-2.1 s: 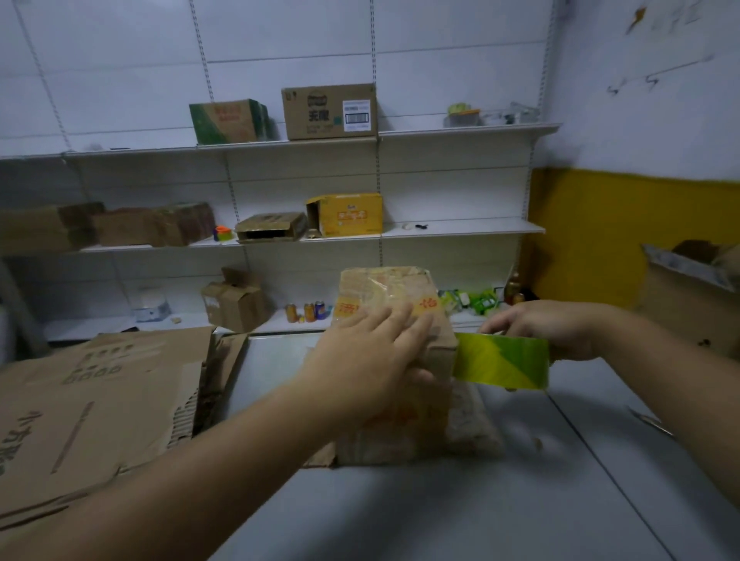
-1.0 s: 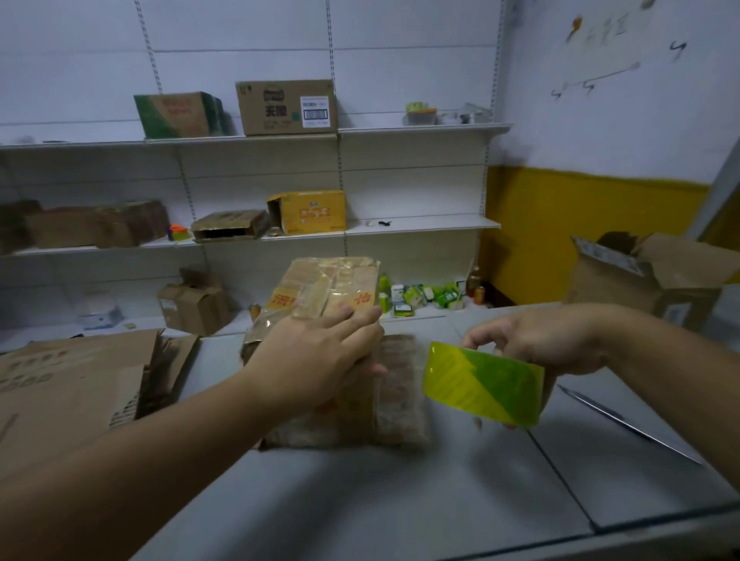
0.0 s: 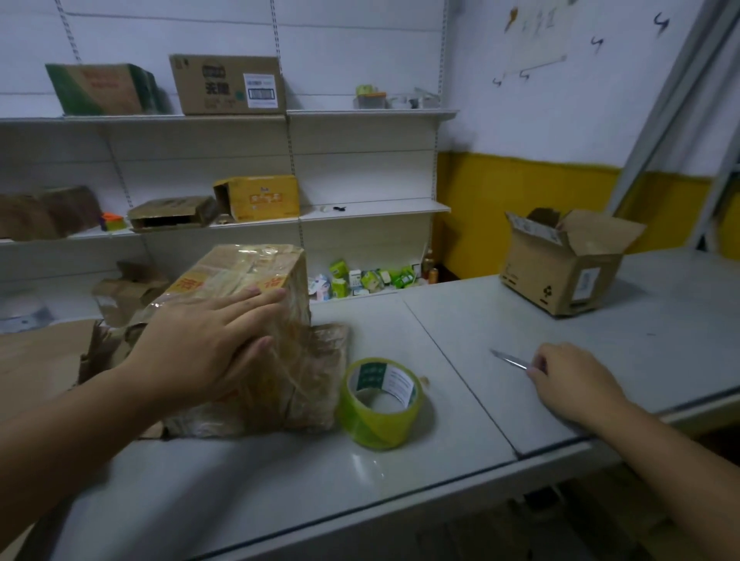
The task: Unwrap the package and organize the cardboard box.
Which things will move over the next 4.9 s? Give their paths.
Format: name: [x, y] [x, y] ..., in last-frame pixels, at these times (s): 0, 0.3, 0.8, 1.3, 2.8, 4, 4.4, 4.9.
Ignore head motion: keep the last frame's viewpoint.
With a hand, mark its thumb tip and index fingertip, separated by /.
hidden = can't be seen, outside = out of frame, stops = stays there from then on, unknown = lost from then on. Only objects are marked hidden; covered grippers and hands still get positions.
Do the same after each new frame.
tape-covered cardboard box with orange print: [240, 341] [243, 345] [225, 341] [225, 341] [225, 341] [225, 341] [225, 341] [291, 331]
yellow-green roll of packing tape: [380, 403] [380, 403] [380, 403] [408, 401] [428, 415] [420, 412] [422, 407] [405, 435]
slim metal utility knife: [515, 362] [464, 334] [379, 338] [404, 345] [289, 338] [330, 340] [377, 329] [339, 345]
left hand: [275, 328]/[287, 308] [263, 335]/[269, 300] [356, 401]/[332, 393] [358, 387]/[343, 374] [447, 408]/[419, 382] [442, 402]/[395, 375] [362, 390]/[356, 379] [277, 355]/[280, 303]
right hand: [527, 367]/[538, 372] [473, 339]/[474, 349] [378, 341]/[387, 345] [412, 372]/[419, 379] [328, 334]/[335, 316] [342, 365]/[359, 359] [377, 369]/[380, 372] [355, 371]/[363, 384]

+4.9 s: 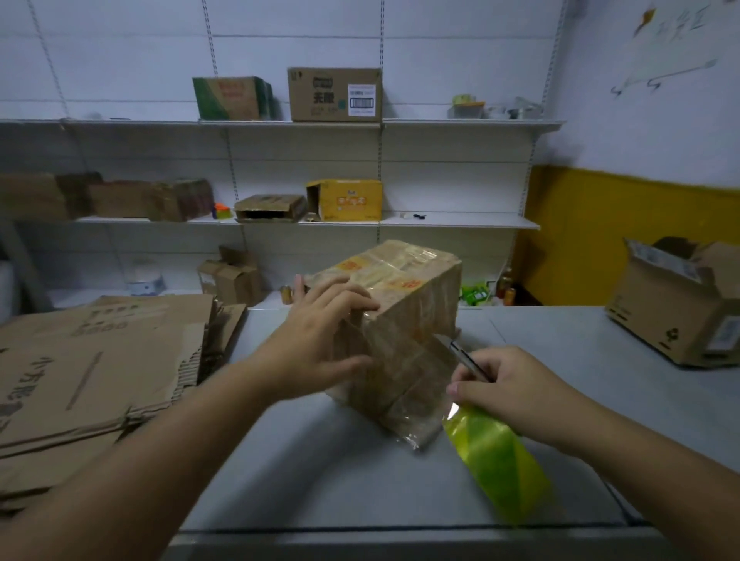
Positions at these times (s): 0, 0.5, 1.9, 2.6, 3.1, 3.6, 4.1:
tape-covered cardboard box with orange print: [387, 333] [379, 315] stops
yellow-green roll of packing tape: [497, 463] [443, 470] [451, 467] [453, 468] [446, 462] [445, 466] [452, 472]
slim metal utility knife: [465, 359] [429, 366] hidden hidden hidden hidden hidden
left hand: [376, 355]/[381, 305] [410, 391]/[411, 394] [395, 388]/[437, 415] [395, 392]/[443, 417] [384, 388]/[431, 409] [391, 395]/[437, 423] [394, 405]/[433, 432]
right hand: [448, 385]/[457, 399] [401, 379]/[417, 397] [386, 333]/[370, 326] [409, 313]/[376, 308] [395, 324]/[384, 321] [399, 312]/[401, 321] [380, 341]/[385, 341]

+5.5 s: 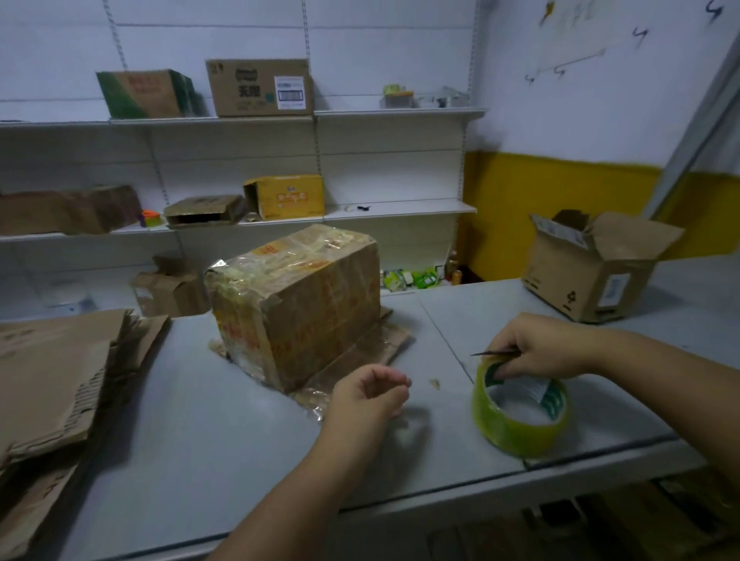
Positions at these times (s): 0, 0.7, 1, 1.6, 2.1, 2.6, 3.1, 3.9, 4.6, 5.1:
tape-covered cardboard box with orange print: [298, 310] [298, 310] [298, 310] [294, 316] [288, 313] [294, 314] [296, 312] [290, 330] [307, 349] [322, 346]
yellow-green roll of packing tape: [521, 407] [547, 383] stops
slim metal utility knife: [499, 353] [536, 323] [473, 285] [300, 286] [284, 298] [371, 342] [434, 375] [473, 422] stops
left hand: [406, 389]/[409, 382] [417, 414]/[425, 418] [256, 332]/[266, 331] [227, 268]/[243, 261] [235, 270]/[253, 274] [266, 277]/[271, 291] [318, 315]/[292, 259] [229, 374]/[265, 377] [290, 340]/[302, 280] [301, 327]/[335, 294]
right hand: [492, 376]/[488, 382] [546, 332]/[543, 342] [442, 294]/[462, 304] [278, 295]/[279, 283] [273, 285]/[279, 285] [271, 281]/[279, 282] [436, 367]/[439, 372] [321, 292]/[318, 294] [364, 285]/[358, 330] [386, 303]/[360, 308]

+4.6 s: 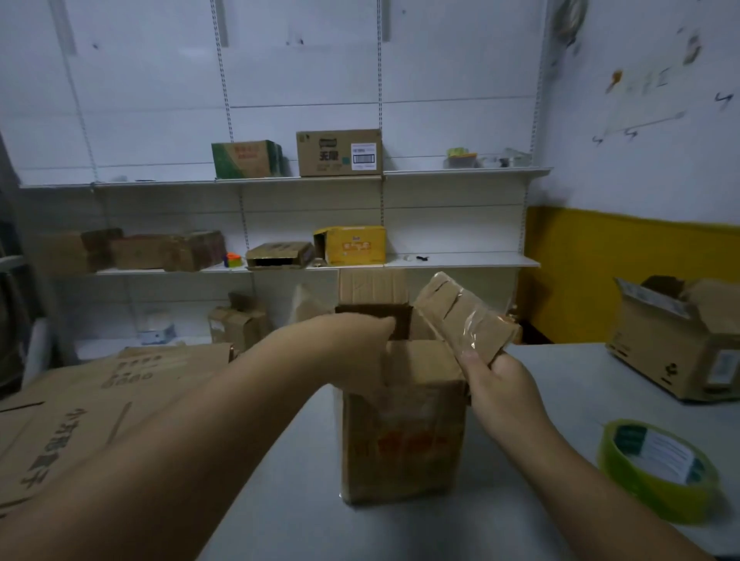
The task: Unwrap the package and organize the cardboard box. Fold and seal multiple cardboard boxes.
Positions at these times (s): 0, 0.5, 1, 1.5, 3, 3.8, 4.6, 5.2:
tape-covered cardboard box with orange print: [402, 399] [420, 398] [418, 392] [483, 322] outside stops
brown carton with black Chinese text and shipping label: [92, 411] [92, 411] [92, 411] [92, 411] [92, 411] [92, 411] [10, 448] [169, 383]
left hand: [398, 390]/[404, 334] [414, 380]/[454, 354] [381, 349]/[328, 279] [489, 377]/[444, 311] [622, 325]/[601, 303] [191, 438]/[191, 403] outside [122, 401]/[106, 356]
right hand: [463, 344]/[457, 387] [480, 361]/[456, 365] [496, 344]/[461, 360] [528, 323]/[529, 315] outside [272, 426]/[272, 382] [201, 427]/[211, 425] [315, 368]/[306, 362]

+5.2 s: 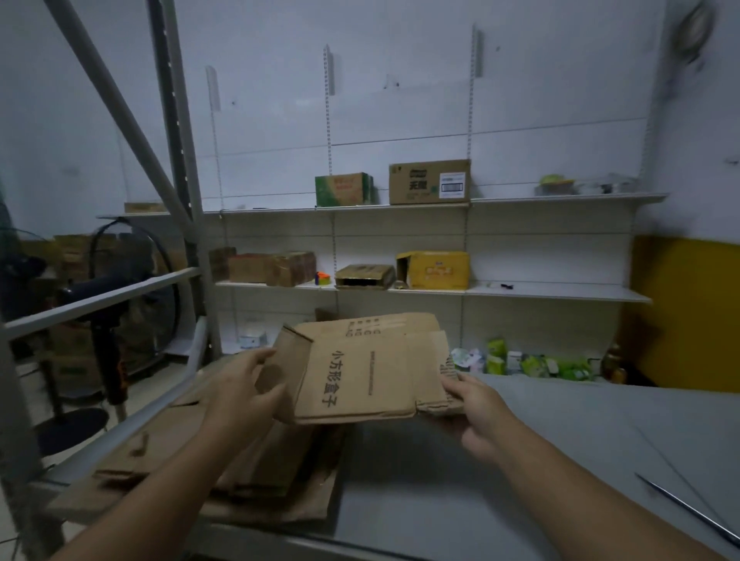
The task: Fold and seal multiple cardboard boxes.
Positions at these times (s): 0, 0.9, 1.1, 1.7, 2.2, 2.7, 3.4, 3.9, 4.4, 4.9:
brown carton with black Chinese text and shipping label: [361, 368] [469, 372] [474, 371] [486, 414] [493, 406] [510, 390] [519, 392] [500, 399] [509, 389] [522, 386]
left hand: [285, 384]/[275, 347] [399, 350]/[407, 340] [390, 345]/[401, 336] [425, 451]/[427, 418] [438, 425]/[433, 400] [527, 459]/[509, 405] [490, 360]/[491, 326] [485, 412]/[498, 384] [450, 408]/[485, 363] [476, 366]/[462, 350]
right hand: [434, 378]/[426, 371] [527, 382]/[537, 390] [543, 375]/[534, 369] [546, 396]/[546, 382] [558, 380]/[595, 340] [478, 429]/[488, 346] [577, 374]/[560, 322] [518, 398]/[537, 356] [548, 380]/[530, 363] [549, 349]/[547, 357]

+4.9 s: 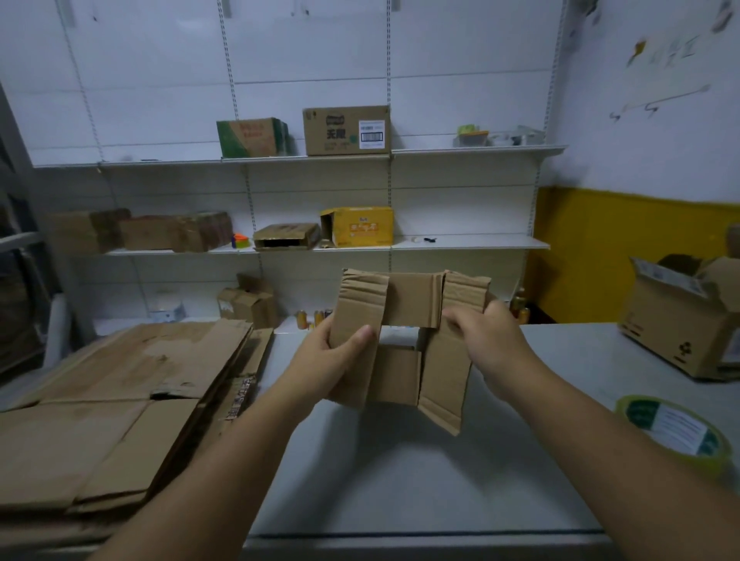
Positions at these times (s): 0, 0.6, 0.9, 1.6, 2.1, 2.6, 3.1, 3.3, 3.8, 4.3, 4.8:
yellow-green roll of packing tape: [673, 434] [673, 434] [673, 434] [673, 434] [673, 434] [673, 434] [673, 434] [673, 434] [688, 443] [580, 269] [495, 214]
brown carton with black Chinese text and shipping label: [405, 345] [398, 344] [404, 298] [405, 327] [412, 317] [395, 353] [396, 391] [396, 393] [435, 389] [434, 385] [428, 378]
left hand: [370, 325]/[359, 309] [388, 341]/[372, 300] [394, 272]/[371, 212] [369, 423]/[368, 415] [398, 399]/[390, 379] [375, 430]/[376, 407] [334, 307]/[335, 276] [432, 365]/[428, 289] [463, 359]/[460, 319] [452, 260]/[458, 279] [424, 239]/[437, 240]
right hand: [442, 301]/[438, 309] [399, 343]/[454, 277] [420, 248]/[448, 209] [410, 256]/[401, 250] [432, 234]/[429, 239] [403, 283]/[399, 285] [386, 316]/[383, 322] [409, 298]/[403, 289] [604, 392]/[657, 407] [516, 308]/[511, 313] [478, 289]/[462, 291]

